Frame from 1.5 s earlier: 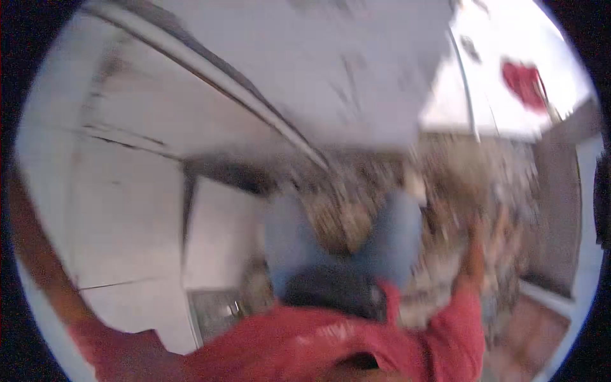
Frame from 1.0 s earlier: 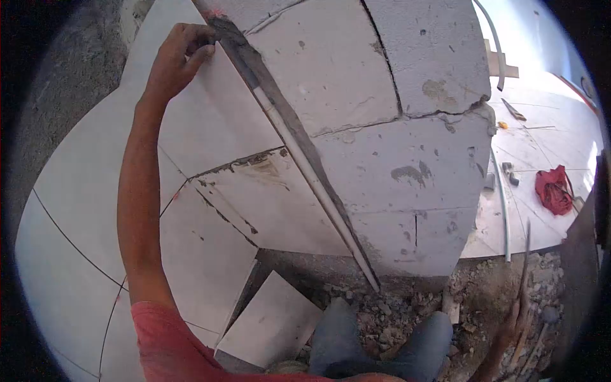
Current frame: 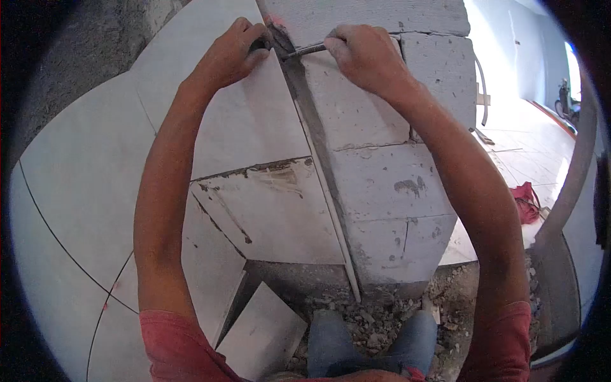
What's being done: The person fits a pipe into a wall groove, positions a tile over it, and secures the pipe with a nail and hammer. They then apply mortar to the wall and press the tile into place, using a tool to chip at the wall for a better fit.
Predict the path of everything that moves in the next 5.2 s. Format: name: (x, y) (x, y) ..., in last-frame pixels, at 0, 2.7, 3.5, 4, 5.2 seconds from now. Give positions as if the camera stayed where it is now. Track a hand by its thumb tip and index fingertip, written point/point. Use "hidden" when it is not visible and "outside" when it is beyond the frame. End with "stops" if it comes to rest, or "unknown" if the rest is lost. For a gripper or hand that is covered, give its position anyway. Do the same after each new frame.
white PVC pipe with grey elbow fitting: (318, 172) (321, 180) (327, 176) (328, 180) (333, 283)
steel rebar chisel: (310, 49) (325, 40) (325, 39) (326, 39) (316, 42)
hatchet hammer with wooden handle: hidden (491, 213) (373, 78) (373, 78) (489, 242)
left hand: (263, 51)/(264, 35) (298, 51)/(299, 42) (292, 49)/(297, 44) (292, 51)/(297, 41) (225, 56)/(218, 46)
right hand: (329, 44)/(335, 42) (469, 230)/(466, 221) (365, 98)/(369, 105) (366, 99)/(371, 107) (475, 257)/(476, 249)

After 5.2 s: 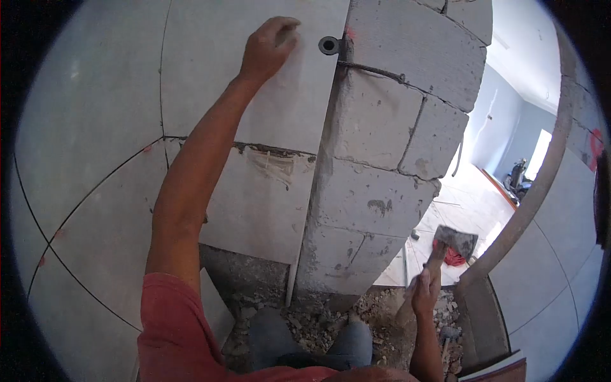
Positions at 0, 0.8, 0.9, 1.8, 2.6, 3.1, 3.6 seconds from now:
left hand: (301, 36)/(298, 24) (334, 39)/(314, 32) (335, 41)/(314, 33) (312, 52)/(320, 47) (309, 60)/(310, 46) stops
right hand: (425, 271)/(426, 266) (391, 362)/(398, 357) (386, 367)/(393, 364) (341, 47)/(355, 45) (347, 53)/(343, 49) (334, 47)/(343, 53) (331, 48)/(341, 54)

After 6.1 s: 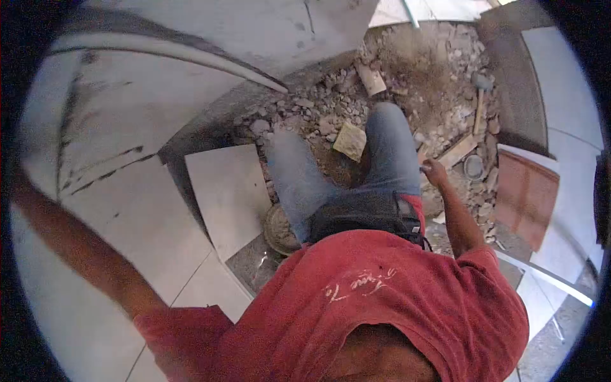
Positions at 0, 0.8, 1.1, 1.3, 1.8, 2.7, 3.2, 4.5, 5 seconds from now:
right hand: (421, 168)/(424, 163) (509, 190)/(511, 176) (532, 207)/(534, 189) (502, 267)/(503, 258) (548, 83)/(542, 76) (473, 1)/(468, 3) outside (419, 328)/(416, 322) (509, 302)/(505, 296)

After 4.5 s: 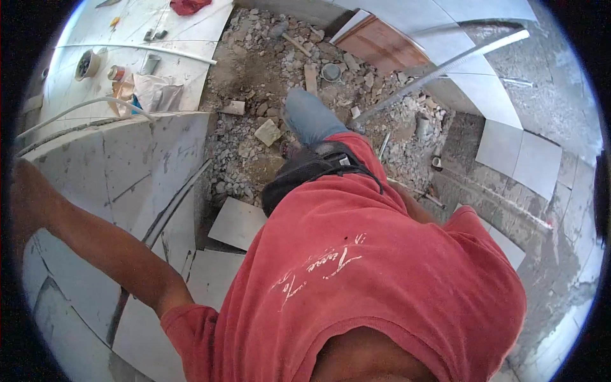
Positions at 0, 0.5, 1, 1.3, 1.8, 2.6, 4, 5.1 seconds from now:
hatchet hammer with wooden handle: (300, 114) (300, 114) (300, 114) (300, 114) (300, 114) (300, 114) (292, 85) (196, 129)
right hand: (379, 187)/(376, 186) (398, 125)/(396, 124) (352, 88)/(353, 85) (335, 86)/(341, 84) (330, 80)/(335, 79) (315, 104)/(317, 105) (297, 91)/(293, 83) (211, 135)/(199, 131)

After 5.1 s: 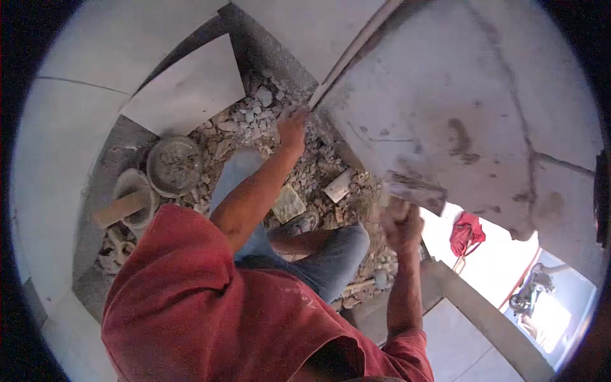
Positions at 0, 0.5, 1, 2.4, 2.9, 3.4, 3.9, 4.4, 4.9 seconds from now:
white PVC pipe with grey elbow fitting: (351, 53) (306, 96) (302, 97) (305, 99) (311, 98) (307, 98) (316, 98) (317, 98) (304, 98)
hatchet hammer with wooden handle: (409, 199) (430, 168) (417, 162) (321, 117) (326, 105) (303, 119) (328, 103) (334, 105) (328, 112)
left hand: (303, 107)/(303, 105) (321, 92)/(319, 95) (323, 90)/(325, 94) (334, 88)/(343, 87) (336, 92)/(346, 88) (343, 98)/(337, 88) (351, 102)/(348, 94) (352, 98)/(347, 93) (336, 94)/(330, 95)
right hand: (384, 211)/(402, 198) (398, 162)/(418, 151) (391, 161)/(403, 144) (328, 133)/(308, 118) (334, 124)/(318, 109) (318, 138)/(298, 126) (339, 122)/(318, 109) (341, 125)/(328, 113) (339, 129)/(325, 115)

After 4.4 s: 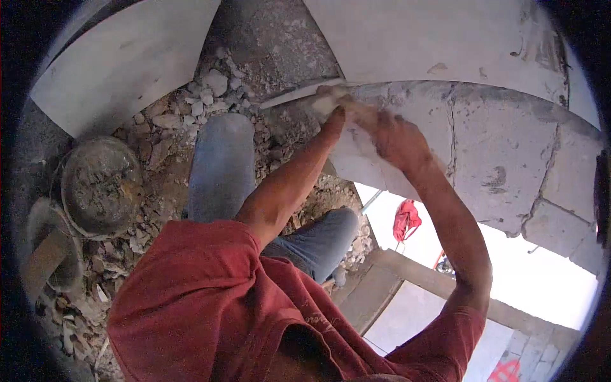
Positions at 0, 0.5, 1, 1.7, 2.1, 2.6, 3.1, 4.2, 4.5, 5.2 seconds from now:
white PVC pipe with grey elbow fitting: (300, 94) (301, 93) (299, 93) (294, 94) (297, 95) (330, 86) (338, 87) stops
hatchet hammer with wooden handle: (361, 114) (352, 120) (352, 119) (356, 111) (384, 135) (414, 128) (417, 126) (349, 141) (350, 127) (343, 123)
left hand: (350, 102)/(339, 93) (352, 98)/(342, 97) (345, 101)/(345, 94) (341, 96)/(336, 91) (342, 93)/(334, 94) (310, 85)/(308, 83) (334, 86)/(329, 81) (335, 83)/(335, 81) (332, 78)/(335, 81) (332, 77)/(334, 81)
right hand: (378, 141)/(362, 124) (374, 144)/(358, 125) (378, 141)/(371, 123) (380, 137)/(365, 115) (398, 162)/(391, 143) (416, 156)/(420, 138) (418, 155)/(422, 137) (377, 162)/(357, 143) (379, 149)/(361, 130) (383, 140)/(363, 119)

